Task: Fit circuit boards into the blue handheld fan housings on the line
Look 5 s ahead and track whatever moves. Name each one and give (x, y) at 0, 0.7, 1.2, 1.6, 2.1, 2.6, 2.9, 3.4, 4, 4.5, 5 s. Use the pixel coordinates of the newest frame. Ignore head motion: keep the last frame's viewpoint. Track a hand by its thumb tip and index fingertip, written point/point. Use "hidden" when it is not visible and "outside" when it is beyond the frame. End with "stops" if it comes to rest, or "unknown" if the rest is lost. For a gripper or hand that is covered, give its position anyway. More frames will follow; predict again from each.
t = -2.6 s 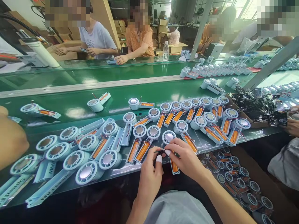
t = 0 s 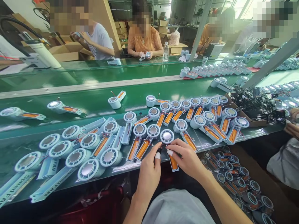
blue handheld fan housing: (169, 144) (168, 143) (169, 142) (169, 142) (169, 142) (172, 151) (169, 150) (166, 147) (168, 149) (169, 151) hidden
black circuit board: (160, 151) (159, 152) (161, 151) (161, 150) (170, 159) (183, 173) (187, 170) (179, 153) (176, 156) (173, 167) (181, 168)
left hand: (158, 154)/(163, 143) (159, 153)/(160, 146) (159, 154)/(163, 147) (160, 156)/(166, 148) (164, 155)/(168, 146) (170, 147)/(172, 154) (166, 146)/(171, 153) (168, 151)/(168, 147) (169, 152)/(170, 151) (170, 152)/(171, 157) unknown
right hand: (170, 151)/(163, 150) (170, 144)/(165, 141) (169, 148)/(164, 148) (169, 147)/(164, 147) (166, 147)/(164, 147) (173, 160)/(169, 160) (178, 154)/(174, 152) (176, 156)/(174, 145) (182, 155)/(182, 161) (179, 169)/(182, 177) (174, 154)/(183, 175)

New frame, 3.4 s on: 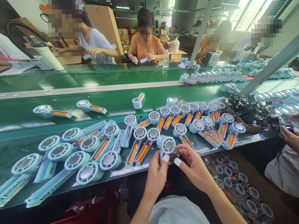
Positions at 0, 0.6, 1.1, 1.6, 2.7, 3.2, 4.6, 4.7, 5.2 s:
blue handheld fan housing: (166, 151) (168, 153) (169, 155) hidden (168, 147) (169, 148) (164, 138) stops
black circuit board: (178, 157) (175, 161) (172, 172) (181, 172) (173, 163) (175, 162) (164, 146) (164, 148) (161, 149)
black circuit board: hidden hidden hidden hidden hidden hidden (239, 101) (228, 112) (174, 154)
left hand: (168, 155)/(168, 151) (169, 156)/(170, 155) (170, 156)/(171, 161) unknown
right hand: (176, 160)/(174, 149) (181, 160)/(181, 165) (179, 173)/(181, 181) (174, 158)/(182, 180) (176, 175)/(171, 151) (176, 170)/(173, 150) (243, 107)/(239, 106) (227, 117)/(226, 116) (185, 142)/(182, 140)

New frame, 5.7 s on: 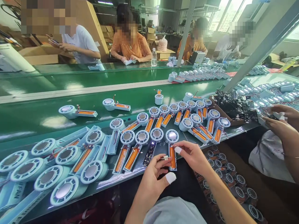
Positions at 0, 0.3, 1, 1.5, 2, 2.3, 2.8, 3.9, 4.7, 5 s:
black circuit board: (164, 162) (164, 165) (164, 154) (163, 152) (163, 153) (163, 153) (164, 155) (164, 151) (165, 153) (167, 153)
left hand: (173, 169)/(166, 158) (166, 157)/(160, 173) (171, 151)/(171, 155) (172, 149)/(169, 158) (171, 151)/(171, 160) (170, 151)/(171, 158) (164, 155)/(168, 161) (170, 150)/(170, 158) (166, 154)/(167, 162) (164, 158)/(169, 159)
right hand: (176, 147)/(173, 148) (176, 152)/(172, 149) (175, 151)/(174, 152) (173, 156)/(169, 152) (175, 154)/(168, 155) (174, 153)/(169, 154) (175, 151)/(169, 153) (175, 151)/(170, 153) (174, 151)/(171, 153) (174, 152)/(174, 156)

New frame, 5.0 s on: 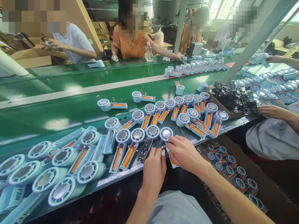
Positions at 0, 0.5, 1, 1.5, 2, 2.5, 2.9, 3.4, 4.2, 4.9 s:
black circuit board: (164, 150) (163, 150) (163, 150) (162, 150) (163, 150) (164, 151) (158, 153) (158, 153) (159, 150) (159, 148)
left hand: (160, 155)/(165, 156) (158, 154)/(164, 158) (159, 156)/(165, 159) (161, 153)/(165, 160) (159, 154)/(165, 158) (160, 153)/(167, 155) (158, 156)/(159, 146) (157, 161)/(167, 151) (157, 154)/(161, 157) (156, 156)/(165, 153)
right hand: (169, 148)/(170, 153) (170, 147)/(169, 150) (168, 147)/(168, 152) (168, 149)/(170, 153) (170, 146)/(167, 148) (171, 146)/(167, 146) (174, 156)/(169, 147) (179, 145)/(168, 146) (176, 154)/(165, 156) (167, 145)/(164, 146)

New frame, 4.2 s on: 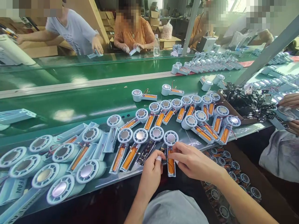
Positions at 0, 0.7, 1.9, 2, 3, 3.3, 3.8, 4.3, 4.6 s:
left hand: (160, 157)/(165, 161) (159, 160)/(169, 158) (161, 157)/(163, 147) (161, 158)/(163, 147) (161, 157)/(162, 145) (158, 159)/(166, 146) (157, 161)/(169, 149) (157, 163)/(170, 150) (157, 162)/(167, 147)
right hand: (181, 160)/(169, 161) (172, 149)/(169, 151) (170, 150)/(166, 150) (170, 150)/(166, 151) (176, 151)/(171, 143) (177, 158)/(172, 157) (180, 156)/(171, 156) (178, 151)/(171, 150) (168, 151)/(166, 149)

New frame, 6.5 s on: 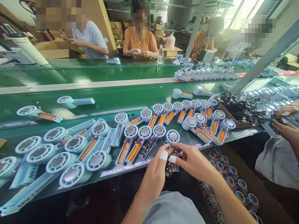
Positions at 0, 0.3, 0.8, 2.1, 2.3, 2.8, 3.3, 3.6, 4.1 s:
blue handheld fan housing: (172, 144) (172, 145) (170, 152) (166, 148) (167, 148) (171, 152) (173, 149) stops
black circuit board: (172, 161) (181, 166) (189, 172) (185, 150) (185, 154) (180, 169) (183, 167) (186, 167) (179, 161)
left hand: (162, 153)/(169, 147) (166, 150)/(166, 146) (178, 156)/(177, 152) (171, 154)/(167, 150) (170, 154)/(168, 150) (172, 155)/(172, 154) (176, 157)/(176, 148) (178, 156)/(178, 147) (171, 151)/(174, 148)
right hand: (170, 156)/(168, 149) (175, 152)/(174, 153) (181, 161)/(181, 161) (181, 154)/(179, 145) (183, 153)/(177, 154) (174, 173)/(174, 181) (178, 153)/(180, 167) (182, 153)/(181, 167) (182, 174)/(179, 152)

